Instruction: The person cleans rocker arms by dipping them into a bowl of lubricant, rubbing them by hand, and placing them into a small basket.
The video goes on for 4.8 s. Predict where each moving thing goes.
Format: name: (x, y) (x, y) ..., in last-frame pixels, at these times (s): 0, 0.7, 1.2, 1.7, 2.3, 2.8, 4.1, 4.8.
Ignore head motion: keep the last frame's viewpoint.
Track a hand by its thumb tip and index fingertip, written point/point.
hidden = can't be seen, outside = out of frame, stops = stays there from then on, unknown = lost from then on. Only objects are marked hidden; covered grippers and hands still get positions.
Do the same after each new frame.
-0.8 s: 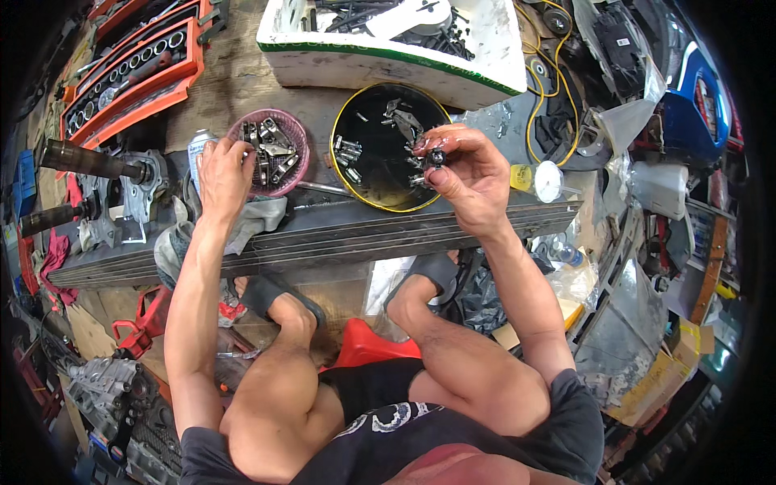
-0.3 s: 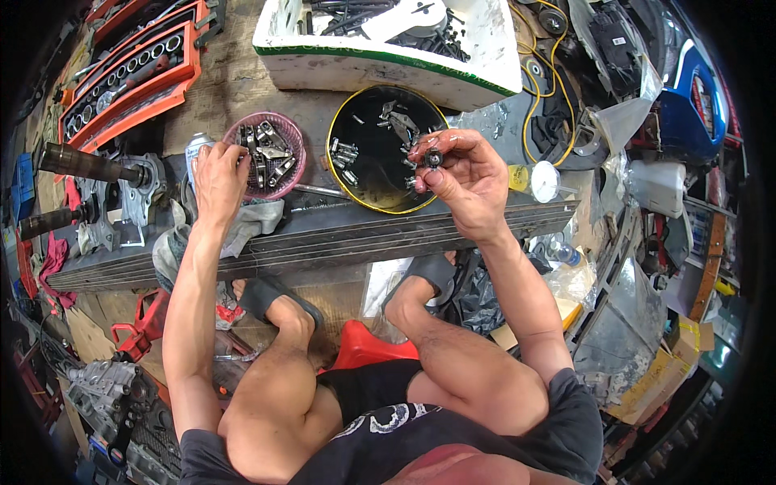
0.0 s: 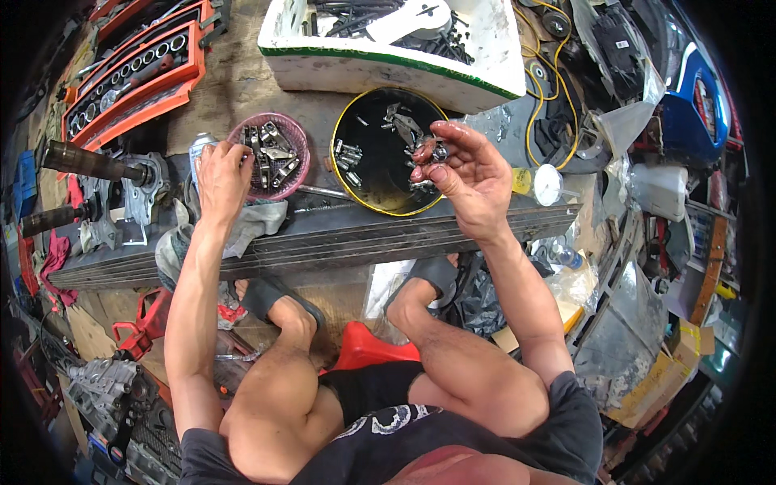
small cylindrical metal lash adjuster: (438, 154) (449, 151) (424, 152) (421, 160) (404, 171) (400, 173) (406, 182) (413, 189)
metal rocker arm: (263, 171) (263, 171) hidden hidden (351, 181) (373, 199) (377, 201) (390, 208)
left hand: (249, 159)/(245, 152) (225, 151)/(220, 146) (273, 171)/(255, 174) (280, 174)/(272, 165) (346, 185)/(369, 170) (365, 207)/(383, 182) (370, 213)/(381, 173) (376, 231)/(387, 170)
right hand: (429, 174)/(434, 132) (445, 165)/(441, 135) (427, 157)/(418, 142) (423, 167)/(419, 148) (405, 182)/(399, 158) (404, 183)/(401, 157) (397, 191)/(405, 168) (405, 200)/(421, 180)

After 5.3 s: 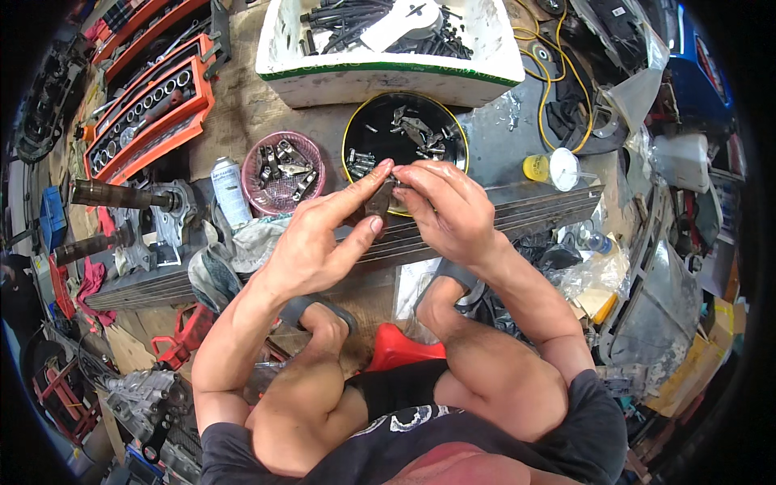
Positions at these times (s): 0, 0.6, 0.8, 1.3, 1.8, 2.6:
metal rocker arm: (381, 200) (386, 190) (397, 196) (434, 125) hidden hidden
left hand: (371, 226)/(385, 167) (379, 221)/(374, 186) (374, 221)/(369, 194) (319, 192)/(316, 178) (260, 182)/(255, 174) (234, 159)/(231, 153)
right hand: (396, 193)/(401, 170) (402, 200)/(400, 177) (416, 201)/(413, 190) (434, 125)/(439, 124) (424, 124)/(428, 122) (387, 148)/(385, 137)

